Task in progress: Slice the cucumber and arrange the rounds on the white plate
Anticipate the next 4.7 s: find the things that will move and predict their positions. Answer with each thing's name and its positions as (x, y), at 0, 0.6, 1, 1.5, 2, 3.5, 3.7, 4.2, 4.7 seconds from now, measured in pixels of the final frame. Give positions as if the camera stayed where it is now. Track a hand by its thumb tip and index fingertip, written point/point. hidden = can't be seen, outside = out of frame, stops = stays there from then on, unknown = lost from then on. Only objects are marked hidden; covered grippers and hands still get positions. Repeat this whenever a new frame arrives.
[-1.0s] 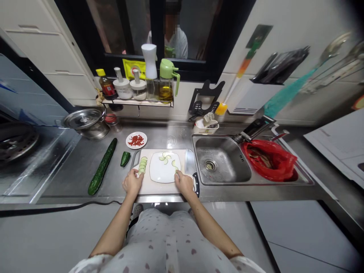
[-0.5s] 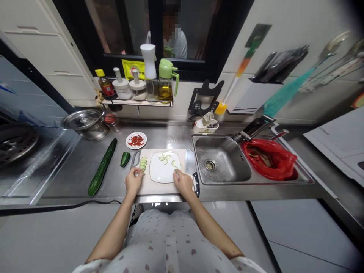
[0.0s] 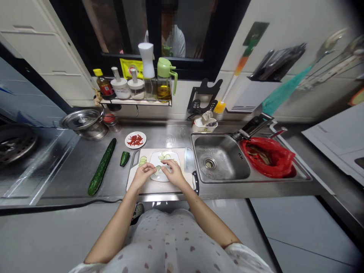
thin cucumber slice: (158, 169) (161, 167) (162, 166) (163, 163) (170, 160) (173, 162) stops
left hand: (157, 169)/(153, 168) (157, 163)/(161, 169) (161, 167)/(160, 161) (164, 166)/(160, 160) (168, 161)/(164, 159) (171, 165)/(170, 164) (171, 165)/(171, 164) (172, 163)/(172, 162) (172, 162)/(172, 161)
right hand: (163, 167)/(161, 163) (164, 164)/(164, 166) (165, 166)/(165, 168) (166, 164)/(167, 166) (169, 159)/(172, 160) (176, 163)/(177, 161) (176, 162)/(178, 160) (178, 166)/(178, 166) (177, 167)/(176, 166)

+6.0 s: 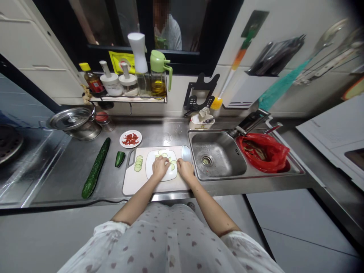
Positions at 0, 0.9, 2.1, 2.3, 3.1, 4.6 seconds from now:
left hand: (169, 162)/(168, 162) (170, 162)/(168, 162) (169, 162)/(168, 161) (169, 162)/(168, 162) (168, 164)/(167, 164) (137, 168)/(134, 168)
right hand: (178, 162)/(179, 163) (174, 167)/(174, 168) (174, 165)/(174, 163) (174, 165)/(174, 163) (172, 168)/(172, 167) (173, 174)/(172, 171)

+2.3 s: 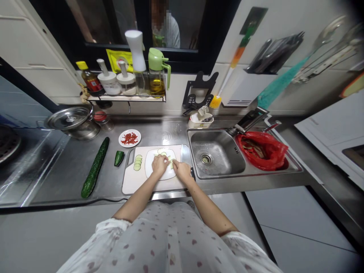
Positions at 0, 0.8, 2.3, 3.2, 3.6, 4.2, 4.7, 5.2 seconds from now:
thin cucumber slice: hidden hidden (136, 166) (154, 165) (157, 162) (159, 160) (160, 160) (160, 165)
left hand: (169, 161)/(167, 160) (167, 162)/(166, 163) (136, 167)/(134, 167) (153, 165)/(150, 163) (156, 162)/(153, 161) (158, 159)/(156, 155) (158, 161)/(157, 155) (158, 165)/(156, 161)
right hand: (173, 164)/(173, 162) (171, 167)/(171, 166) (172, 172)/(171, 170) (158, 163)/(156, 159) (160, 162)/(160, 164) (162, 161)/(161, 164) (162, 164)/(161, 165) (163, 167)/(161, 169)

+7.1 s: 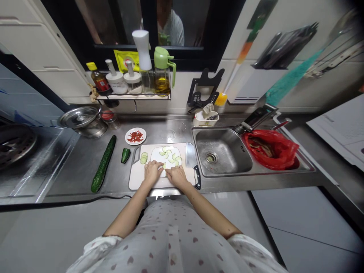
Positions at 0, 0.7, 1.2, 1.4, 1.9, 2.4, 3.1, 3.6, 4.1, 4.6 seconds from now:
thin cucumber slice: hidden hidden hidden hidden hidden (143, 161) (143, 161) (149, 158) (160, 158) (164, 155)
left hand: (163, 167)/(163, 164) (163, 168)/(163, 165) (163, 167)/(163, 165) (163, 167)/(163, 165) (164, 167)/(163, 164) (143, 163)/(140, 161) (145, 162)/(141, 160) (149, 158)/(145, 157) (160, 159)/(157, 156) (158, 153)/(162, 156)
right hand: (167, 173)/(167, 172) (167, 172)/(167, 172) (167, 172)/(168, 173) (167, 173)/(168, 173) (168, 171)/(167, 171) (176, 170)/(173, 168) (177, 171)/(174, 169) (174, 166)/(171, 163) (163, 157)/(162, 154) (167, 154)/(166, 154)

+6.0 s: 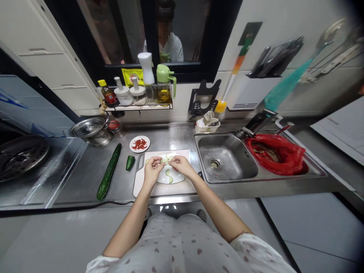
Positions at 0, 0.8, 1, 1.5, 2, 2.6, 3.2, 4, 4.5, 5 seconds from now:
thin cucumber slice: (166, 161) (168, 174) (168, 173) (170, 174) (172, 175) (172, 175) (171, 174) (168, 176) stops
left hand: (165, 163)/(161, 159) (164, 177)/(164, 176) (164, 177)/(164, 176) (166, 174)/(164, 174) (168, 174)/(164, 175) (168, 174)/(164, 174) (168, 173)/(167, 175) (148, 166)/(143, 165) (147, 167)/(145, 165) (151, 167)/(149, 166)
right hand: (168, 162)/(171, 164) (171, 173)/(172, 173) (172, 173)/(172, 172) (172, 172)/(172, 171) (176, 172)/(176, 171) (176, 172)/(176, 171) (178, 170)/(178, 171) (182, 171)/(181, 172) stops

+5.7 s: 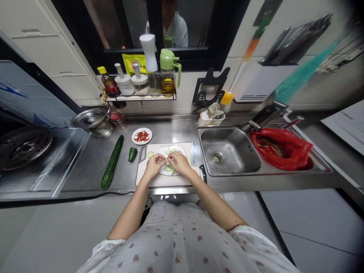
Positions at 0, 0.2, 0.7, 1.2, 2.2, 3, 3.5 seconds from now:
left hand: (166, 160)/(164, 158) (165, 158)/(163, 158) (166, 154)/(164, 152) (164, 155)/(160, 150) (160, 157)/(159, 152) stops

